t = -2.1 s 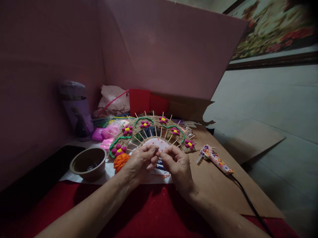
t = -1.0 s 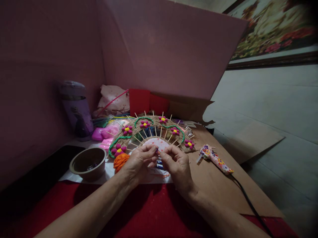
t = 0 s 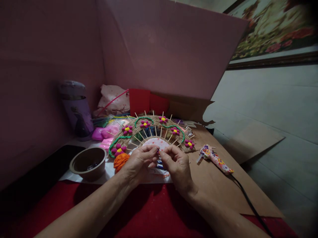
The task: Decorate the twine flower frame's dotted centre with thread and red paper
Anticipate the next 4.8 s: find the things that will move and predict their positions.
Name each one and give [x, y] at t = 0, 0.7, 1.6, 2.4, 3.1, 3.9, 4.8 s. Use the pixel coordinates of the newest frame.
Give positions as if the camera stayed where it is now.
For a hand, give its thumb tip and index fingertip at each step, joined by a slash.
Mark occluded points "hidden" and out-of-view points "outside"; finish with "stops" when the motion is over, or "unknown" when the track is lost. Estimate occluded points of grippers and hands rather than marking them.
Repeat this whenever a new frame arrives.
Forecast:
orange thread piece: [164, 175] [164, 175] [163, 174] [163, 174] [163, 175] [163, 174] [160, 151]
right hand: [160, 152]/[163, 158] [160, 152]/[163, 158] [161, 151]/[162, 157] [159, 152]/[161, 156] [159, 152]/[161, 156] [159, 152]/[160, 155] [158, 152]/[157, 149]

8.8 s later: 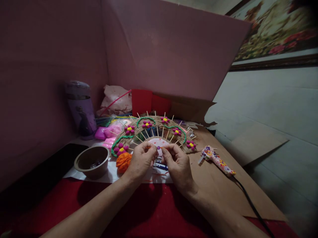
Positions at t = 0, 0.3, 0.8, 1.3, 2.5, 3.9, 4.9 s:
orange thread piece: [160, 148] [160, 148] [160, 150] [161, 146] [161, 135] [162, 140] [165, 143]
left hand: [158, 147]/[156, 154] [157, 145]/[155, 150] [158, 141]/[155, 144] [156, 147]/[154, 144] [152, 138]/[151, 144] [167, 137]/[164, 150] [166, 140]/[161, 148]
right hand: [162, 149]/[161, 151] [163, 150]/[162, 151] [161, 150]/[160, 153] [166, 145]/[166, 150] [176, 137]/[176, 143] [162, 134]/[162, 140] [166, 135]/[167, 141]

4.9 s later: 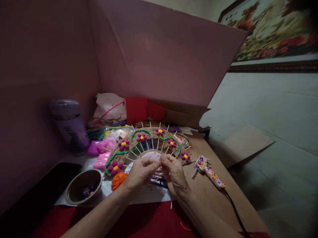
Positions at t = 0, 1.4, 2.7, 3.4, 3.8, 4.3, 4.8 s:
blue-handled thread snips: [158, 180] [179, 175] [153, 160] stops
orange thread piece: [160, 165] [149, 170] [148, 162] [149, 162] [149, 163] [149, 169] [149, 171]
left hand: [161, 162]/[156, 169] [148, 150]/[145, 154] [153, 155]/[151, 157] [152, 154]/[150, 157] [152, 154]/[150, 157] [154, 156]/[153, 158] [155, 157]/[154, 159]
right hand: [161, 157]/[162, 162] [181, 181]/[177, 180] [151, 161]/[149, 159] [153, 162]/[149, 162] [153, 164]/[148, 162] stops

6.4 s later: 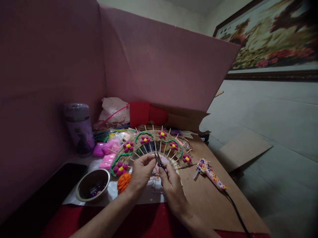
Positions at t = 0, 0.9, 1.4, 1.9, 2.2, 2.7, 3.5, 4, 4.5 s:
blue-handled thread snips: [160, 163] [161, 163] [163, 163] [163, 164] [163, 164] [169, 163] [165, 190] stops
orange thread piece: [156, 170] [156, 169] [157, 170] [157, 171] [157, 172] [157, 169] [153, 167] [155, 161] [155, 164]
left hand: [161, 158]/[160, 159] [159, 157]/[157, 159] [161, 159]/[160, 161] [159, 159]/[161, 160] [159, 160]/[162, 161] [159, 157]/[157, 161] [158, 156]/[159, 155] [154, 152]/[154, 155] [153, 151]/[151, 166]
right hand: [159, 167]/[155, 164] [161, 167]/[157, 164] [163, 166]/[159, 162] [163, 168]/[159, 162] [163, 167]/[160, 162] [166, 165]/[163, 158] [156, 167]/[152, 157] [155, 159]/[156, 164] [158, 164]/[153, 164]

